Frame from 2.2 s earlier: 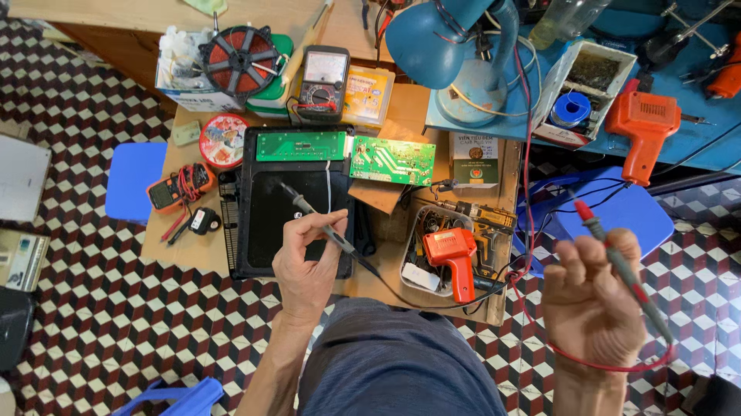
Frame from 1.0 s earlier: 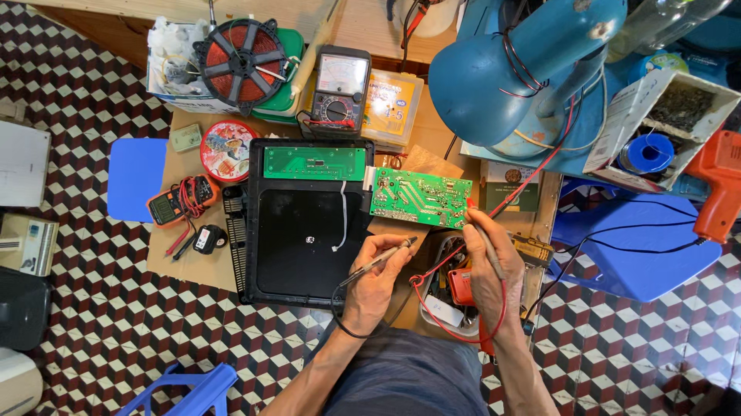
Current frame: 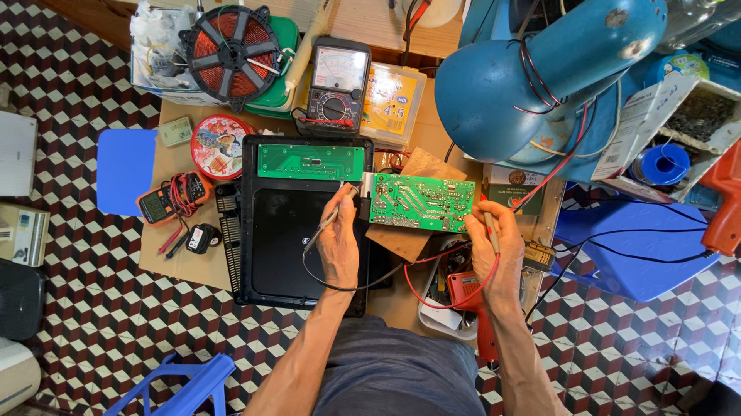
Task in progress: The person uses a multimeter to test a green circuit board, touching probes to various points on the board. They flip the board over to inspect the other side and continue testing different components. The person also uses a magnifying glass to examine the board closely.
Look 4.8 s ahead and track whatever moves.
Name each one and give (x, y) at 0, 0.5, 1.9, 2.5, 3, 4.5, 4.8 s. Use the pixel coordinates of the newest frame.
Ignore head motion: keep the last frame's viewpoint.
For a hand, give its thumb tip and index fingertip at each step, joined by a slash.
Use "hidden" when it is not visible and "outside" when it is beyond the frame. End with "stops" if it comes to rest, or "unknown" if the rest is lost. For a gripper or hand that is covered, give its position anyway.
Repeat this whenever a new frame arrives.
black-tipped multimeter probe: (331, 215) (341, 211) (332, 209) (329, 209) (332, 207) (367, 272) (359, 271)
red-tipped multimeter probe: (491, 229) (494, 222) (511, 224) (512, 222) (508, 218) (462, 294) (463, 303)
left hand: (348, 203)/(352, 189) (354, 199)/(364, 185) (341, 198)/(353, 182) (340, 197)/(352, 181) (342, 196)/(354, 181) (381, 265)/(393, 262) (364, 264)/(383, 257)
right hand: (471, 218)/(480, 205) (473, 214)/(481, 200) (494, 216)/(500, 199) (495, 214)/(500, 198) (490, 210)/(494, 194) (450, 290)/(451, 269) (453, 299)/(453, 276)

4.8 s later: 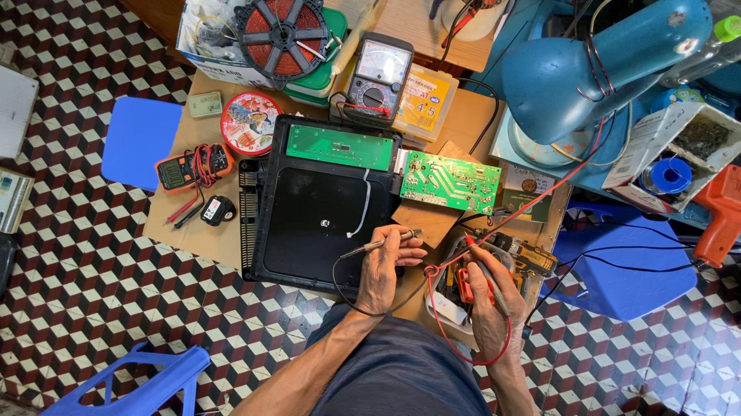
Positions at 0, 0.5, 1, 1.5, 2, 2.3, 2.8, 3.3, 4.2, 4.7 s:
red-tipped multimeter probe: (485, 274) (486, 274) (481, 275) (483, 278) (483, 278) (482, 278) (481, 277) (481, 278) (498, 303) (490, 287)
left hand: (391, 233)/(407, 232) (415, 239)/(408, 234) (404, 235)/(404, 228) (403, 233)/(409, 222) (405, 231)/(412, 222) (405, 232)/(412, 223) (405, 232)/(412, 224) (406, 233)/(413, 226) (415, 228)/(421, 222) (405, 226)/(409, 216)
right hand: (475, 269)/(476, 250) (472, 270)/(476, 252) (467, 270)/(471, 255) (467, 272)/(471, 255) (468, 272)/(473, 256) (467, 272)/(472, 256) (466, 272)/(471, 255) (466, 273)/(471, 256) (481, 282)/(492, 274) (480, 262)/(491, 250)

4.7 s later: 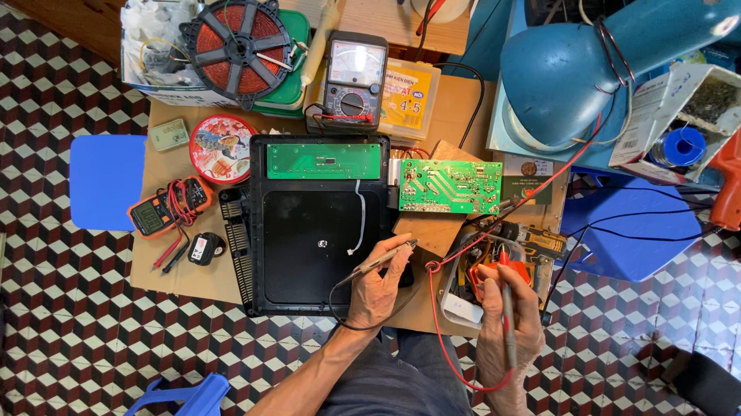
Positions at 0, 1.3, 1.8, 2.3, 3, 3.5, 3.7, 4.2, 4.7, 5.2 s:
black-tipped multimeter probe: (380, 259) (367, 216) (345, 205) (351, 192) (350, 193) (347, 196) stops
red-tipped multimeter probe: (507, 310) (524, 220) (493, 205) (531, 208) (528, 201) stops
left hand: (407, 252)/(408, 237) (391, 202)/(389, 193) (360, 184)/(369, 180) (360, 171)/(375, 167) (359, 172)/(374, 168) (358, 174)/(372, 171) (357, 173)/(372, 171) (357, 176)/(372, 176) stops
right hand: (492, 283)/(502, 268) (504, 206)/(515, 192) (492, 195)/(498, 187) (517, 197)/(519, 191) (516, 192)/(514, 187) (512, 191)/(509, 186) stops

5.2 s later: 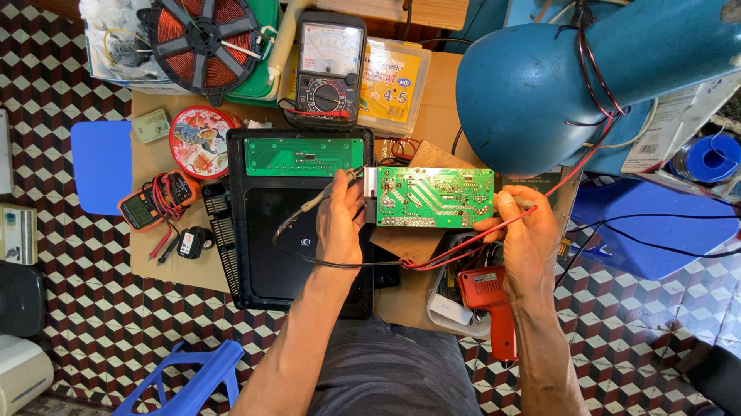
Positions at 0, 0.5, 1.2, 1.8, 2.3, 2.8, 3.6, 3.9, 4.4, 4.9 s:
green circuit board with heatsink: (433, 198) (434, 198) (435, 199) (435, 199) (436, 200) (436, 201) (436, 208) (432, 217) (435, 213) (435, 206)
black-tipped multimeter probe: (323, 196) (324, 195) (324, 194) (324, 194) (326, 194) (327, 194) (327, 194) (333, 177) (337, 166) (338, 166)
red-tipped multimeter probe: (522, 202) (522, 205) (526, 212) (524, 211) (526, 209) (527, 209) (536, 214) (539, 235) (536, 251) (530, 253)
left hand: (337, 174)/(356, 172) (338, 174)/(357, 171) (337, 173)/(357, 168) (337, 173)/(356, 170) (340, 174)/(360, 173) (341, 174)/(360, 173) (335, 173)/(357, 171) (329, 166)/(353, 180) (330, 152)/(351, 187) (332, 157)/(361, 166)
right hand: (506, 195)/(505, 188) (506, 197)/(506, 190) (508, 202)/(506, 194) (507, 203)/(506, 194) (511, 202)/(508, 193) (511, 202)/(509, 194) (519, 205)/(513, 198) (518, 216)/(519, 206) (510, 233)/(521, 218) (508, 235)/(521, 223)

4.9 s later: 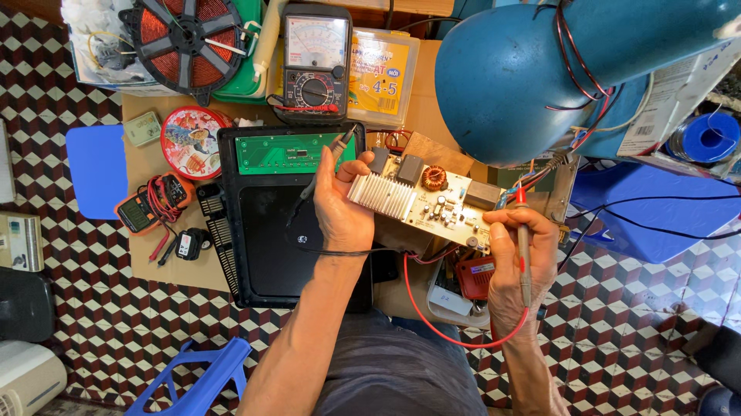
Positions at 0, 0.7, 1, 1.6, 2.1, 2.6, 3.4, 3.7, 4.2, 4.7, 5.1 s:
green circuit board with heatsink: (426, 200) (427, 194) (435, 198) (450, 207) (449, 219) (437, 201) (439, 189) stops
black-tipped multimeter probe: (328, 162) (325, 160) (326, 161) (342, 185) (334, 195) (330, 161) (348, 131) (347, 134) (345, 134) (338, 138) (329, 142)
red-tipped multimeter probe: (523, 245) (521, 245) (527, 240) (530, 239) (535, 239) (526, 257) (535, 246) (533, 241) (536, 240) (542, 239) (546, 239)
left hand: (321, 153)/(351, 161) (318, 147)/(356, 166) (320, 153)/(358, 167) (336, 172)/(373, 151) (327, 185)/(358, 165) (335, 145)/(351, 138) (367, 115)/(376, 120) (369, 118)/(379, 125) (368, 117)/(376, 123) (357, 123)/(367, 126) (346, 126)/(359, 126)
right hand: (501, 227)/(514, 214) (502, 226)/(515, 214) (509, 222)/(519, 212) (509, 220)/(523, 209) (513, 221)/(529, 211) (501, 235)/(528, 227) (501, 229)/(539, 212) (498, 223)/(536, 205) (501, 222)/(539, 205) (510, 221)/(546, 206) (516, 225)/(547, 208)

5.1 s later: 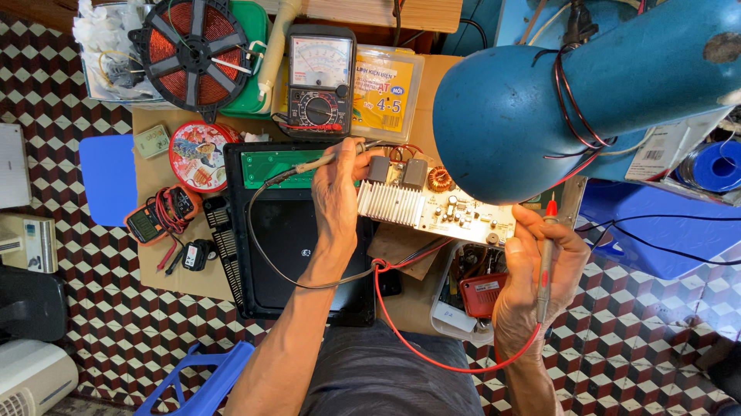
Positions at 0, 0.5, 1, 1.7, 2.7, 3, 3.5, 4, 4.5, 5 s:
black-tipped multimeter probe: (330, 158) (331, 162) (329, 166) (332, 171) (333, 175) stops
red-tipped multimeter probe: (546, 261) (549, 259) (554, 252) (560, 249) (554, 241) stops
left hand: (346, 143)/(360, 142) (345, 148)/(362, 146) (344, 152)/(363, 150) (343, 158)/(366, 154) (343, 164)/(365, 160) stops
right hand: (516, 246)/(548, 230) (523, 244)/(552, 227) (522, 229)/(556, 219) (534, 223)/(558, 215) (525, 213)/(549, 208) (527, 212)/(546, 207) (533, 212)/(548, 208) stops

